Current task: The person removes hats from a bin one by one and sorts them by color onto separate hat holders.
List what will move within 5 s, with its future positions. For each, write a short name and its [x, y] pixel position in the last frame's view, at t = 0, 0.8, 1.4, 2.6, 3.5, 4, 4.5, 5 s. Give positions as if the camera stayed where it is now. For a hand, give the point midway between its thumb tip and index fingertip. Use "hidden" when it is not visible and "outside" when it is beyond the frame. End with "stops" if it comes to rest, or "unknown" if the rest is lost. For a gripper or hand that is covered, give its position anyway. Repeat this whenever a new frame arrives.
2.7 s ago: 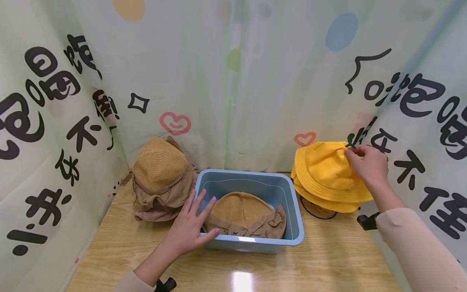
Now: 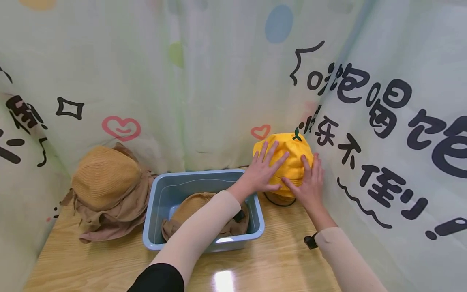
right hand: [297, 166] [294, 166] [308, 140] [299, 169] [291, 170] stops

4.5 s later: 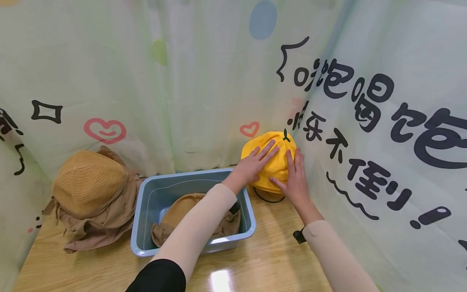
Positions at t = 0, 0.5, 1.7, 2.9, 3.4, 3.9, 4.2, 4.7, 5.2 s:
tan woven hat with brown cloth brim: [185, 215] [185, 215] [185, 215] [185, 215] [185, 215] [190, 228] [186, 226] [184, 226] [176, 229]
left hand: [274, 163] [273, 165] [202, 191] [195, 208] [193, 206] [191, 207] [191, 201] [195, 195] [190, 195]
right hand: [283, 165] [283, 166] [241, 204] [238, 213] stops

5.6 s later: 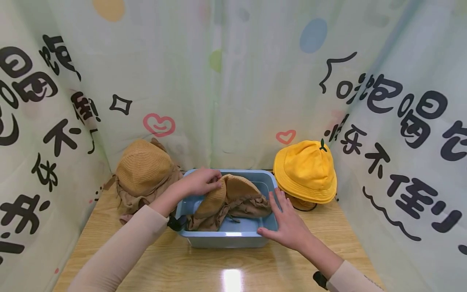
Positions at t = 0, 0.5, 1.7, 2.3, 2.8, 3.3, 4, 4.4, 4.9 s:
tan woven hat with brown cloth brim: [228, 200] [225, 192] [206, 164] [188, 152] [155, 139] [146, 138] [142, 146] [146, 149] [154, 150]
left hand: [228, 184] [226, 177] [209, 143] [187, 127] [152, 108] [139, 110] [141, 114] [151, 115] [159, 118]

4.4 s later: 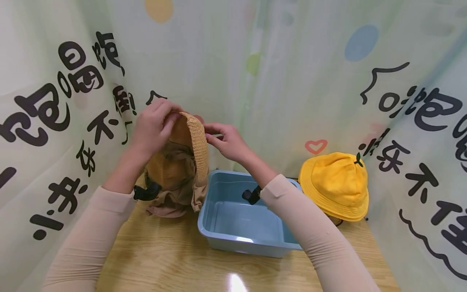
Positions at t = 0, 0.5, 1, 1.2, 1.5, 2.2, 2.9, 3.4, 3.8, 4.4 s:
tan woven hat with brown cloth brim: [181, 147] [188, 149] [198, 155] [197, 154] [197, 154] [191, 148] [175, 152] [174, 155] [174, 158] [173, 162]
left hand: [189, 114] [196, 118] [217, 135] [219, 137] [213, 135] [184, 118] [162, 127] [160, 133] [161, 137] [159, 141]
right hand: [208, 133] [219, 132] [221, 134] [221, 136] [221, 135] [225, 125] [208, 133] [205, 137] [205, 140] [203, 144]

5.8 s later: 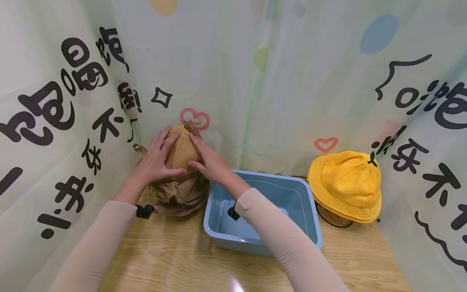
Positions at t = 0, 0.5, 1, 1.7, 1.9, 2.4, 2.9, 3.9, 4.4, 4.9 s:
left hand: [190, 152] [187, 152] [184, 155] [179, 152] [178, 154] [178, 159] [186, 156] [184, 158] [187, 158] [185, 162]
right hand: [196, 148] [193, 146] [191, 150] [195, 150] [195, 151] [197, 155] [197, 155] [198, 158] [195, 154] [191, 158]

